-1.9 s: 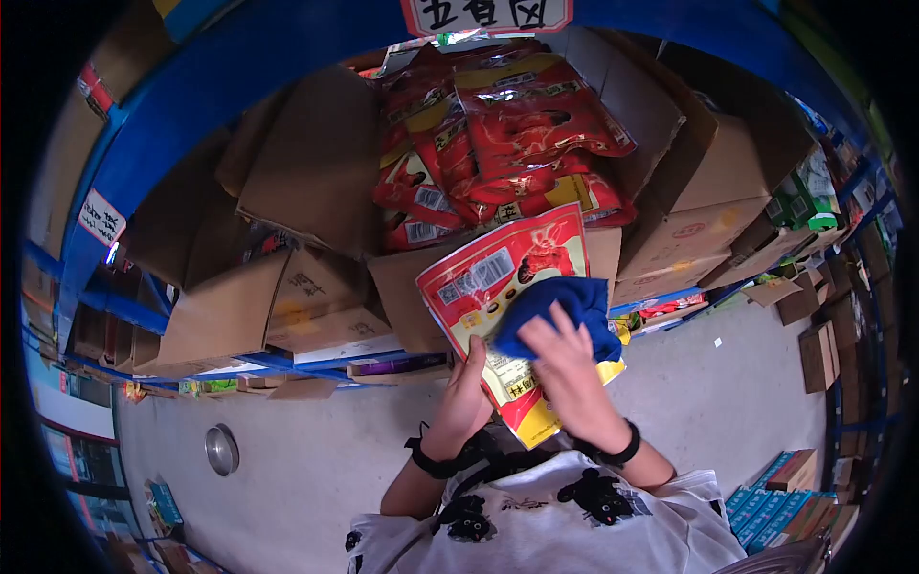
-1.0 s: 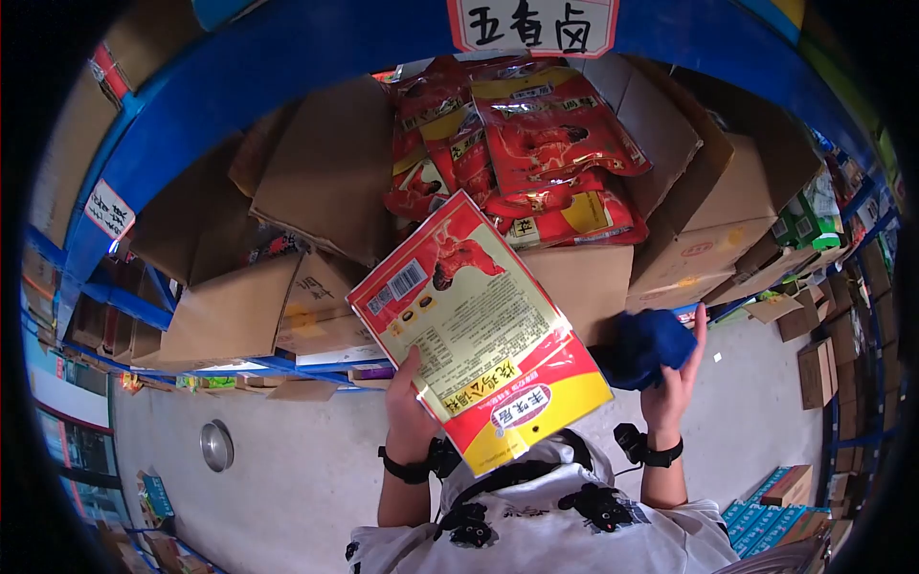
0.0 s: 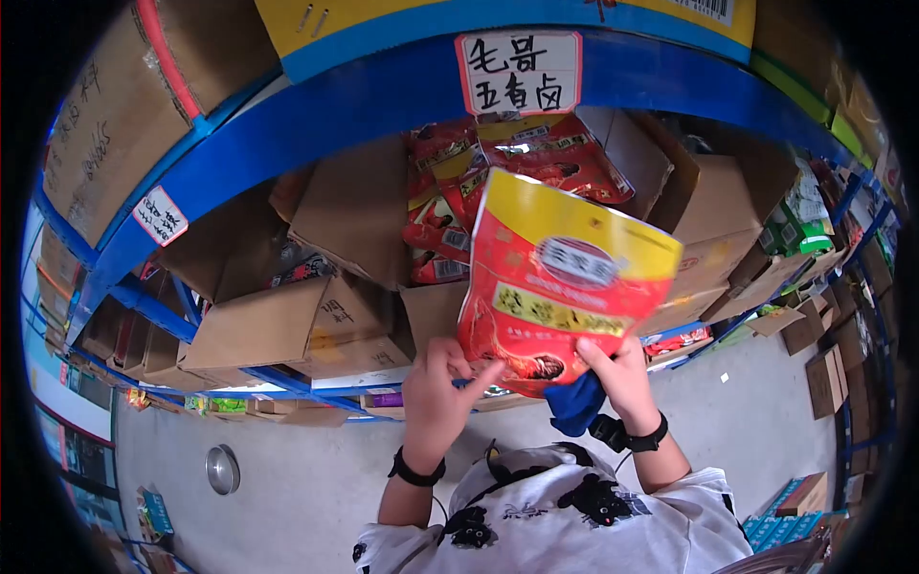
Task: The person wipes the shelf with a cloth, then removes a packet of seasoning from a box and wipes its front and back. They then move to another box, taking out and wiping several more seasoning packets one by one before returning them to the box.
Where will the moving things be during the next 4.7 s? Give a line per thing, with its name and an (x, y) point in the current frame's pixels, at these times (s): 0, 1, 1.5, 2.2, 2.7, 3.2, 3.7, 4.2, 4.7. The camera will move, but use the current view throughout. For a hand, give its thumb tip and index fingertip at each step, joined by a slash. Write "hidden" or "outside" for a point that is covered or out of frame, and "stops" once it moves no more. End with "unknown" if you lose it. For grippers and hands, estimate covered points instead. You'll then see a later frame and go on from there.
blue cloth: (574, 402) (610, 360) (549, 340) (511, 316) (607, 290) (650, 316) (672, 341) (664, 338) (634, 339)
red and yellow seasoning packet: (560, 290) (531, 319) (536, 317) (522, 327) (522, 334) (512, 202) (537, 167) (526, 176) (455, 200)
left hand: (498, 374)/(464, 360) (501, 379)/(501, 359) (498, 367)/(498, 345) (479, 367)/(481, 351) (473, 371)/(475, 352) (442, 207)/(445, 185) (513, 172)/(485, 157) (495, 164)/(495, 155) (455, 188)/(438, 175)
right hand: (580, 347)/(576, 330) (621, 329)/(646, 299) (541, 380)/(517, 347) (518, 349)/(485, 326) (635, 305)/(615, 263) (677, 328)/(670, 290) (691, 352)/(690, 319) (687, 345)/(681, 314) (663, 343)/(651, 312)

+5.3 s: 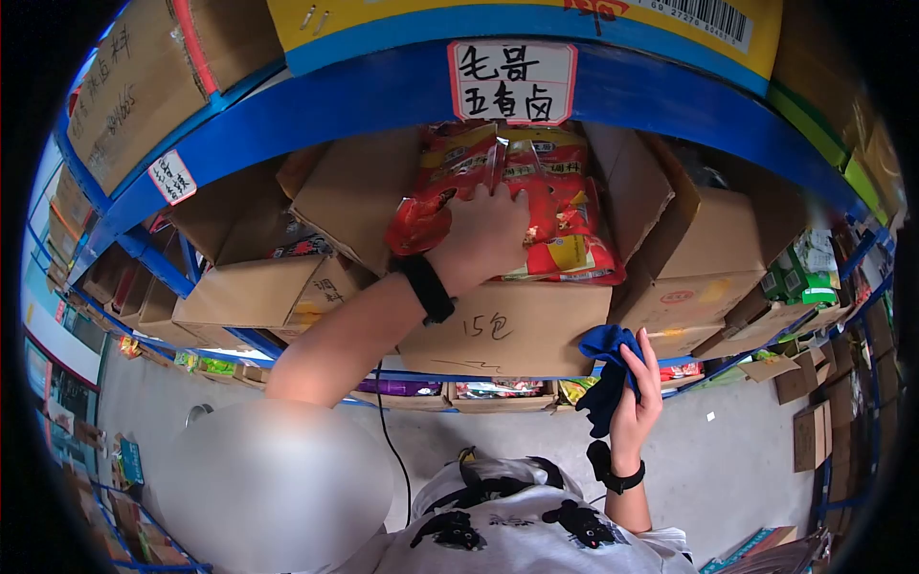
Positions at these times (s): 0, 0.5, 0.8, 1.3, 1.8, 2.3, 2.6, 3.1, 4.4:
blue cloth: (607, 373) (613, 373) (597, 398) (581, 433) (607, 402) (632, 367) (544, 371) (587, 294) (486, 367)
red and yellow seasoning packet: (543, 194) (513, 165) (581, 267) (551, 317) (536, 319) (524, 324) (530, 317) (513, 337) (463, 317)
left hand: (515, 250)/(524, 198) (482, 149)/(479, 153) (557, 359)/(590, 323) (494, 392)/(490, 357) (470, 372)/(467, 387) (499, 382)/(505, 380) (499, 396)/(505, 380) (487, 387)/(491, 380) (434, 367)/(455, 353)
right hand: (634, 375)/(627, 348) (643, 366)/(647, 339) (638, 356)/(617, 334) (588, 375)/(587, 358) (582, 372)/(575, 368) (652, 361)/(667, 342) (490, 426)/(476, 388) (566, 332)/(570, 293) (497, 411)/(468, 384)

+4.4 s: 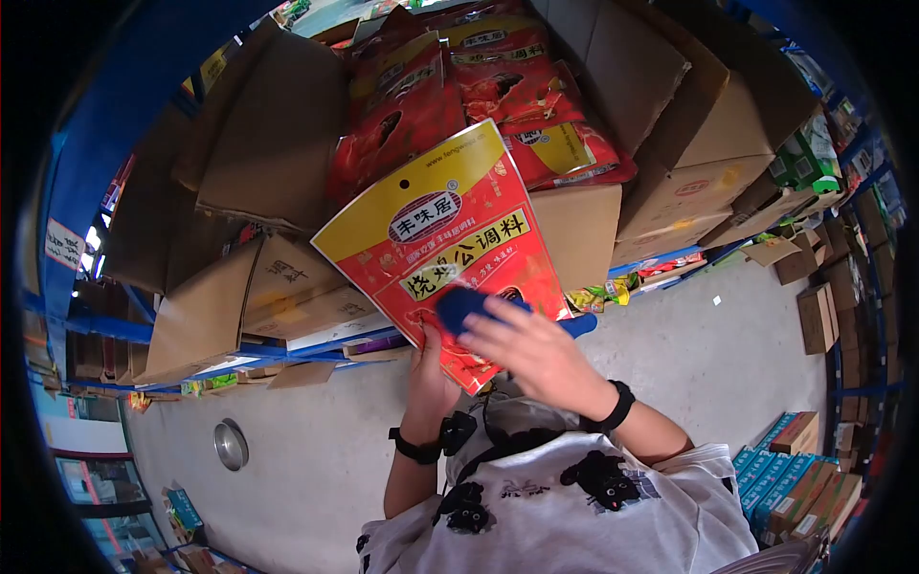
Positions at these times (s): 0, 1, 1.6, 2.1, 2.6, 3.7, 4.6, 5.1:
blue cloth: (488, 313) hidden (475, 327) (618, 265) (621, 290) hidden (640, 311) (623, 311)
red and yellow seasoning packet: (445, 258) (527, 261) (482, 278) (449, 299) (339, 148) (402, 126) stops
red and yellow seasoning packet: (505, 79) (505, 79) (505, 79) (505, 79) (505, 79) (517, 71) (581, 194) (558, 236)
left hand: (428, 326)/(447, 301) (519, 325)/(452, 285) (427, 340)/(465, 318) (359, 363)/(423, 318) (215, 222)/(284, 139) (480, 133)/(489, 96) (533, 320)/(540, 324) (483, 338)/(464, 312)
right hand: (514, 361)/(473, 340) (576, 342)/(536, 323) (510, 366)/(467, 349) (640, 260)/(633, 223) (644, 280)/(639, 251) unknown

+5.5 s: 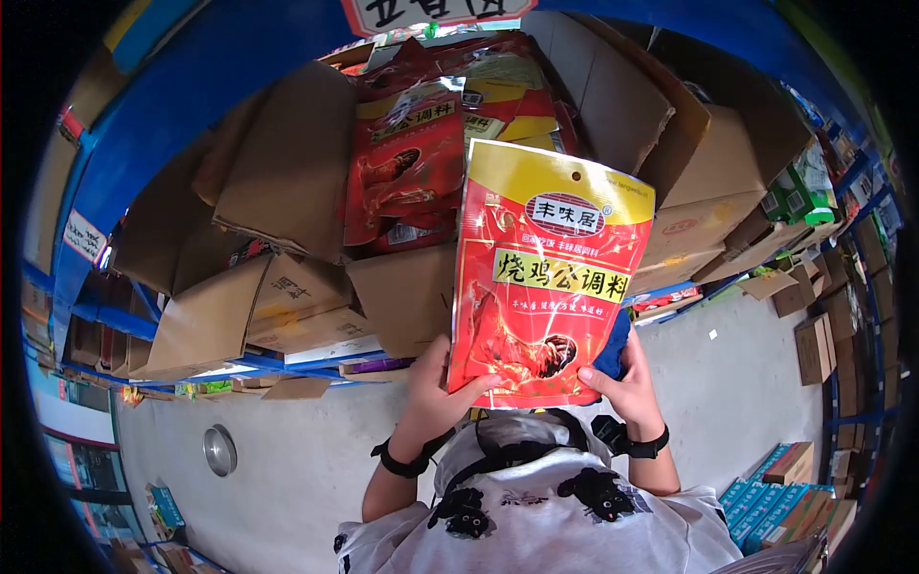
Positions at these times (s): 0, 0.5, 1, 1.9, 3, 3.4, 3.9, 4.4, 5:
blue cloth: (613, 347) (583, 362) (567, 372) (487, 340) (460, 350) (499, 279) (644, 279) (652, 297) (459, 312)
red and yellow seasoning packet: (549, 276) (522, 282) (522, 265) (499, 268) (529, 281) (511, 289) (503, 299) (489, 269) (498, 258)
left hand: (495, 376)/(479, 341) (449, 350)/(438, 334) (466, 374)/(450, 322) (489, 382)/(473, 340) (489, 373)/(489, 345) (495, 369)/(488, 339) (482, 378)/(475, 342) (437, 339)/(451, 305) (462, 337)/(413, 293)
right hand: (580, 371)/(601, 313) (557, 364)/(552, 338) (557, 339)/(548, 322) (502, 376)/(473, 350) (474, 386)/(433, 370) (522, 295)/(481, 267) (664, 282)/(671, 236) (671, 300)/(690, 263) (484, 328)/(449, 303)

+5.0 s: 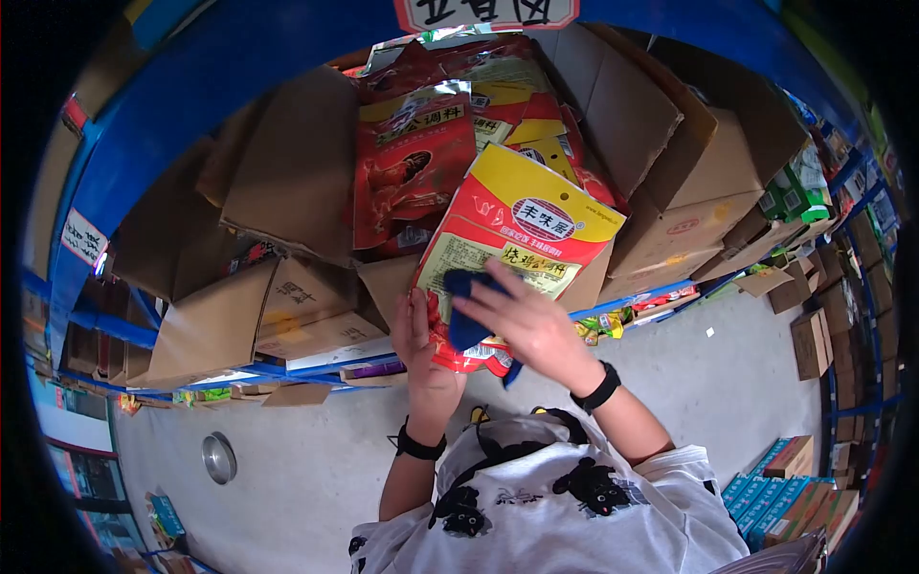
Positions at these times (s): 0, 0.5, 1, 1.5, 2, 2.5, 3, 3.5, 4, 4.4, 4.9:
blue cloth: (474, 313) (649, 263) (655, 293) (669, 304) (513, 341) (409, 272) (402, 269) (437, 271) (471, 349) (492, 318) (441, 326)
red and yellow seasoning packet: (514, 258) (507, 287) (380, 187) (407, 148) stops
red and yellow seasoning packet: hidden hidden (512, 113) (512, 113) (512, 113) (515, 120) (524, 118) (531, 144) (440, 203) (484, 177) (529, 137)
left hand: (474, 339)/(428, 295) (452, 356)/(437, 313) (405, 245)/(407, 216) (413, 212)/(448, 221) (515, 342)/(519, 302) (396, 283)/(380, 254) (385, 266)/(312, 227) (460, 254)/(430, 183) (426, 236)/(437, 220) (475, 210)/(504, 203) (434, 305)/(468, 256)
right hand: (498, 329)/(464, 304) (668, 274)/(670, 225) (675, 298)/(683, 257) (692, 311)/(697, 264) (580, 329)/(528, 284) (502, 159)/(514, 161) (487, 155)/(501, 158) (566, 15)/(559, 39) (506, 120)/(523, 189) (544, 157)/(567, 130) (562, 137)/(565, 91)

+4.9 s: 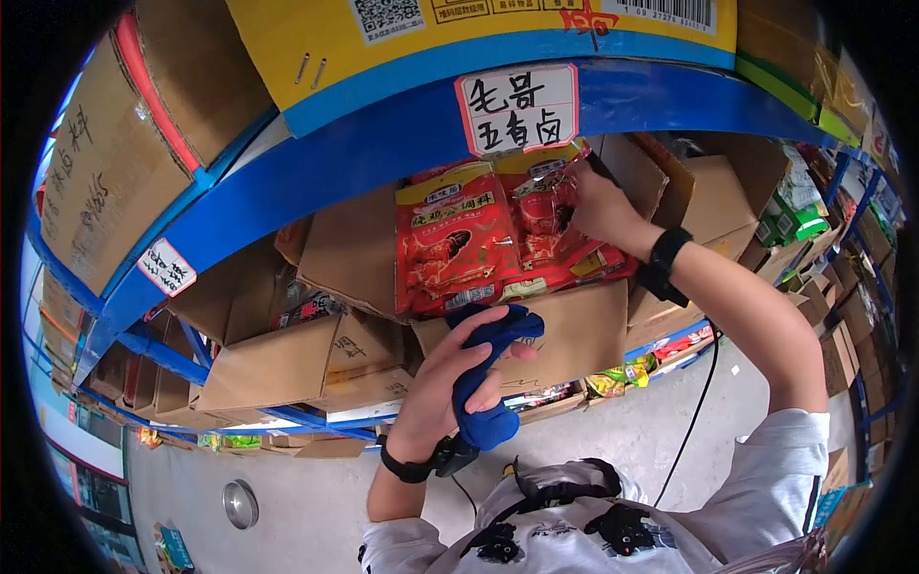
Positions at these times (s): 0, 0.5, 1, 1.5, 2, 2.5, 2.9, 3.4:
blue cloth: (488, 366) (463, 369) (451, 394) (459, 394) (453, 401) (453, 414) (426, 398) (576, 370)
red and yellow seasoning packet: (455, 232) (455, 232) (455, 237) (542, 194) (517, 190) (491, 181) (502, 179) (502, 179)
red and yellow seasoning packet: (549, 208) (542, 213) (559, 227) stops
left hand: (484, 349)/(507, 311) (432, 347)/(455, 308) (421, 368)/(439, 330) (435, 364)/(452, 329) (429, 375)/(442, 340) (442, 392)/(462, 351) (409, 366)/(451, 359) (551, 382)/(554, 357)
right hand: (576, 207)/(576, 166) (556, 192)/(554, 166) (511, 237)/(523, 221) (578, 159)/(581, 142) (537, 176)/(538, 163) (485, 214)/(484, 192) (429, 393)/(432, 385) (607, 346)/(598, 304)

